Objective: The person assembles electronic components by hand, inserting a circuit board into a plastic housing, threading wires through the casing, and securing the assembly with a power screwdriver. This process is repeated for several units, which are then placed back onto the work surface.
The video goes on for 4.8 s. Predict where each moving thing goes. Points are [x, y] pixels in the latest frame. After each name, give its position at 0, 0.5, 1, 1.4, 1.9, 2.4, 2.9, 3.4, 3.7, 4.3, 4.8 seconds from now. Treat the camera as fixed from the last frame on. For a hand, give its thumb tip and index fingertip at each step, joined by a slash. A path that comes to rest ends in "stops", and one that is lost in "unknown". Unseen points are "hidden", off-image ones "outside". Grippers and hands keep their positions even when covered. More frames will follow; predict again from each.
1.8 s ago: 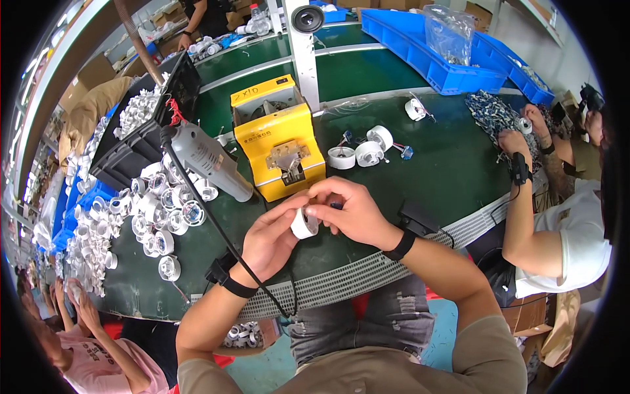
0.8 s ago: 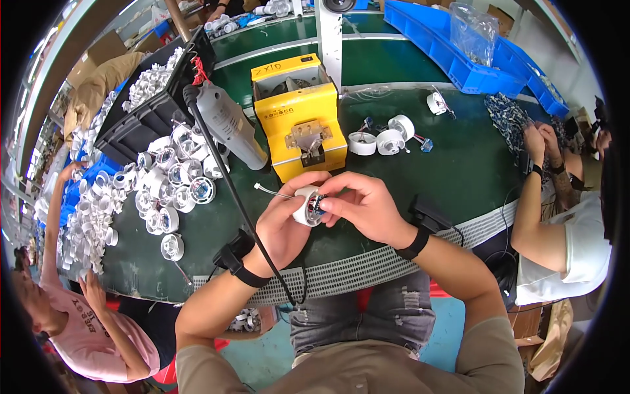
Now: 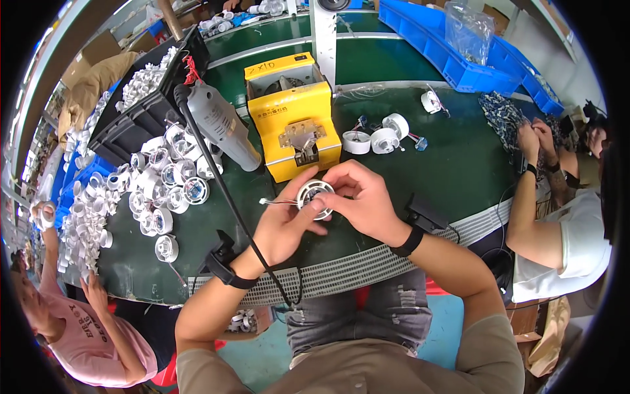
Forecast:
gray electric screwdriver: [222, 125] [213, 124] [324, 62] [315, 65] [313, 113] [310, 119] [309, 126] [221, 127] stops
white round housing with wired circuit board: [315, 199] [311, 198] [307, 197] [307, 197] [304, 197] [304, 198] [300, 202] [184, 170] stops
white round housing with wired circuit board: [355, 143] [355, 143] [355, 143] [355, 143] [355, 143] [355, 143] [355, 143] [353, 138] [363, 126] [303, 200] [290, 190]
left hand: [315, 200]/[314, 169] [302, 189]/[312, 180] [305, 192]/[310, 181] [304, 191]/[310, 182] [302, 189]/[313, 182] [302, 190]/[313, 182] [294, 188]/[305, 181] [215, 181]/[213, 189] [303, 225]/[311, 219] [298, 220]/[301, 173] [270, 178]/[297, 169]
right hand: [322, 196]/[325, 182] [220, 165]/[235, 113] [309, 69]/[321, 55] [301, 79]/[311, 67] [302, 129]/[306, 108] [296, 137]/[301, 117] [285, 152]/[287, 130] [360, 150]/[359, 133] [359, 139]/[378, 130] [316, 178]/[311, 177] [323, 199]/[323, 197]

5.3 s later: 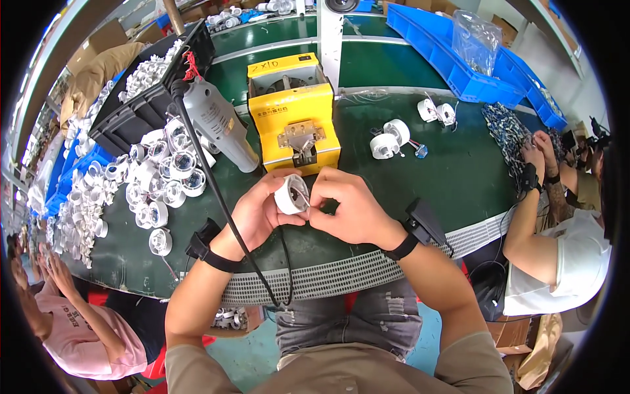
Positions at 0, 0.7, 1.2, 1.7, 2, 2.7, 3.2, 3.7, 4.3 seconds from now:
gray electric screwdriver: [219, 123] [219, 123] [219, 123] [219, 123] [219, 123] [316, 66] [318, 65] [309, 110] [347, 95]
white round housing with wired circuit board: [291, 195] [297, 193] [289, 195] [301, 195] [308, 195] [306, 193] [308, 194] [307, 193] [304, 183]
left hand: [279, 178]/[299, 174] [283, 179]/[299, 170] [275, 192]/[296, 160] [291, 200]/[295, 154] [307, 194]/[312, 166] [302, 186]/[313, 176] [304, 189]/[314, 178] [301, 187]/[312, 178] [298, 207]/[320, 182]
right hand: [312, 213]/[320, 208] [312, 195]/[318, 184] [304, 194]/[298, 184] [305, 195]/[307, 174] [314, 186]/[312, 175] [328, 66]/[316, 50] [331, 65]/[318, 64] [337, 108]/[315, 98] [382, 98]/[353, 70]

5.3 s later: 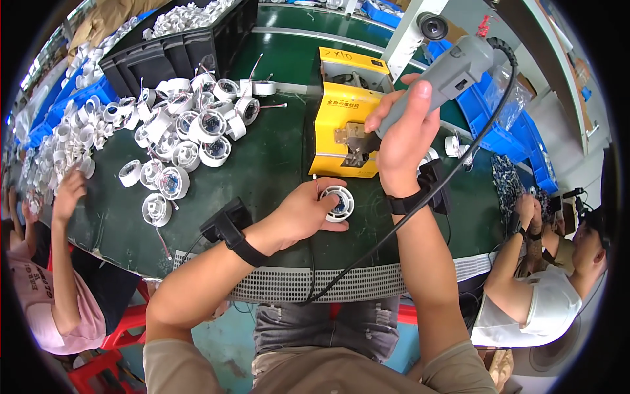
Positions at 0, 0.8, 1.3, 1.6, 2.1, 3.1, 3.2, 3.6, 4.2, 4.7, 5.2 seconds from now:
gray electric screwdriver: [431, 91] [429, 141] [423, 145] [420, 146] [416, 152] [322, 95] stops
white round housing with wired circuit board: [337, 204] [335, 200] [334, 199] [334, 201] [330, 203] [236, 150] stops
white round housing with wired circuit board: [418, 170] [418, 170] [418, 170] [418, 170] [418, 170] [352, 211] [352, 212] [339, 200] [335, 198] [335, 193] [342, 200]
left hand: [339, 198]/[346, 190] [335, 191]/[344, 188] [336, 190]/[346, 187] [335, 192]/[345, 189] [335, 195]/[344, 193] [353, 232]/[361, 192] [352, 234]/[360, 192] [341, 221]/[357, 183] [329, 177]/[342, 174] [329, 182]/[343, 174] [345, 203]/[358, 166]
right hand: [426, 84]/[400, 80] [437, 145]/[394, 119] [427, 153]/[387, 126] [422, 157]/[383, 132] [409, 179]/[365, 141] [387, 228]/[403, 206] [399, 216]/[411, 194] [377, 187]/[361, 192] [357, 210]/[356, 213] [375, 198]/[380, 183] [361, 208]/[360, 196]

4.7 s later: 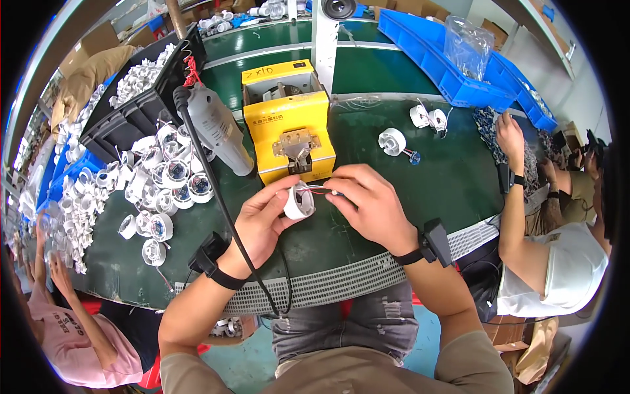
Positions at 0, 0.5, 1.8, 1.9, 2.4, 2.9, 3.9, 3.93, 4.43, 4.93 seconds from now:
gray electric screwdriver: [219, 128] [219, 128] [359, 74] [360, 72] [336, 77] [331, 74] [366, 98] [379, 86] [358, 68] [335, 69]
white round housing with wired circuit board: [299, 201] [303, 207] [289, 204] stops
left hand: [283, 193]/[298, 182] [295, 211]/[304, 171] [292, 199]/[299, 185] [296, 200]/[301, 186] stops
right hand: [333, 197]/[331, 181] [319, 211]/[316, 199] [310, 98]/[325, 72] [329, 82]/[335, 68] [314, 80]/[318, 71] [309, 80]/[312, 75] [370, 77]/[351, 50] [388, 63]/[366, 33] [358, 53]/[337, 42] [315, 72]/[308, 71]

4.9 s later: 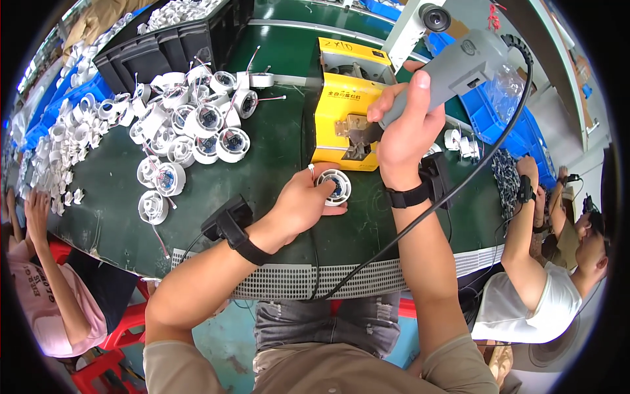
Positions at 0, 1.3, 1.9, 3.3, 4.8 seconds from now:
gray electric screwdriver: [441, 79] [423, 129] [422, 127] [319, 87] [319, 87]
white round housing with wired circuit board: [433, 153] [433, 153] [433, 153] [351, 215] [356, 201]
left hand: [333, 182]/[338, 173] [332, 179]/[341, 173] [336, 178]/[342, 173] [356, 214]/[370, 195] [359, 203]/[376, 175]
right hand: [423, 73]/[403, 66] [408, 126]/[381, 109] [393, 135]/[368, 118] [383, 225]/[382, 228] [367, 203]/[385, 184]

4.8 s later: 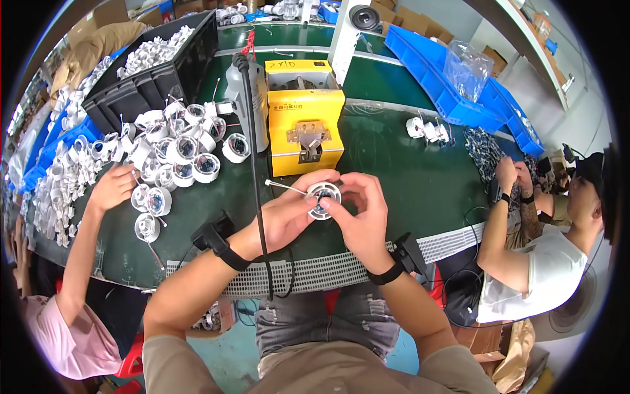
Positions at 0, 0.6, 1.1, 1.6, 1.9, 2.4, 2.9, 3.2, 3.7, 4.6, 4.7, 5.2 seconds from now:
gray electric screwdriver: [248, 106] [245, 102] [350, 76] [353, 88] [346, 113] [341, 117] [340, 116] [338, 115] [331, 132] [207, 128] stops
white round housing with wired circuit board: [323, 200] [295, 207] [305, 195] [302, 195] [300, 195] [300, 195] [301, 195] [300, 195] [284, 199] hidden hidden hidden
white round housing with wired circuit board: hidden hidden hidden hidden hidden hidden [461, 162] [461, 162] [461, 162] [323, 201] [308, 189] [294, 196]
left hand: [315, 198]/[333, 171] [310, 192]/[320, 181] [305, 189]/[312, 182] [302, 188]/[308, 182] [302, 187]/[307, 182] [300, 186]/[308, 182] [302, 187]/[307, 180] [300, 186]/[307, 182] [284, 196]/[294, 184] [310, 198]/[321, 187] [292, 182]/[310, 177] [273, 181]/[305, 171]
right hand: [329, 198]/[343, 178] [234, 139]/[262, 98] [352, 69]/[349, 63] [350, 88]/[343, 83] [344, 118]/[330, 108] [339, 119]/[326, 112] [335, 117]/[323, 111] [328, 118]/[319, 113] [330, 159]/[309, 130] [316, 217]/[319, 185] [302, 219]/[306, 170] [323, 190]/[318, 179]

